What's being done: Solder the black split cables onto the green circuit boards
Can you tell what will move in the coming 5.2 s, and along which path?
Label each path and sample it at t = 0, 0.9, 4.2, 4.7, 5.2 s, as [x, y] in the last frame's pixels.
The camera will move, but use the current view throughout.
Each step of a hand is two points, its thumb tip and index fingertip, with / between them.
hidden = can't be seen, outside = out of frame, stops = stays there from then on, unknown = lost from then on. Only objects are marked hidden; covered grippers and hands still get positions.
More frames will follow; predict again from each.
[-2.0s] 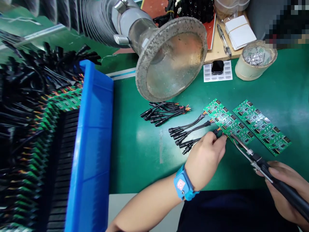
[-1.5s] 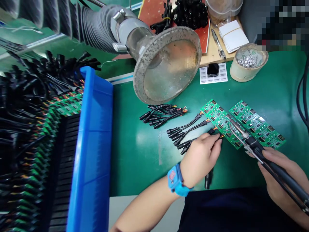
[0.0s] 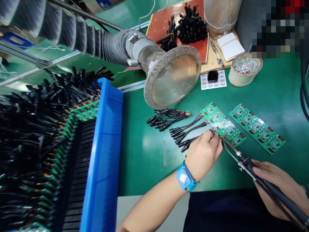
soldering iron: [258, 174] [261, 173] [265, 170] hidden hidden
black split cable: [205, 146] [202, 147] [202, 148] [193, 140] [193, 140]
black split cable: hidden hidden hidden [170, 117] [156, 118]
left hand: [221, 141]/[218, 137] [221, 140]/[217, 138] [220, 144]/[218, 142] [191, 122]/[189, 115] [165, 120]/[165, 114]
right hand: [258, 181]/[251, 169] [260, 179]/[258, 170] [266, 182]/[263, 174] unknown

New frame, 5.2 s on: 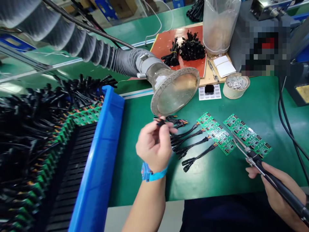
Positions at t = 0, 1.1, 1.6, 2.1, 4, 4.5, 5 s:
soldering iron: hidden [246, 151] [245, 151] [244, 149] hidden [251, 155] [253, 179]
black split cable: [160, 125] [219, 168] [221, 166] [223, 167] hidden [206, 142] [204, 145]
left hand: [168, 127]/[168, 121] [231, 158]/[227, 159] [234, 159]/[226, 153] [232, 159]/[233, 163] unknown

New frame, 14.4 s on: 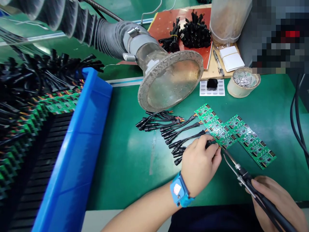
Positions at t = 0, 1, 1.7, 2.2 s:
soldering iron: [253, 187] [251, 153] [265, 186] [260, 187]
right hand: [256, 195]/[252, 182] [242, 151]/[244, 139] [268, 195]/[264, 187] [262, 195]/[255, 183]

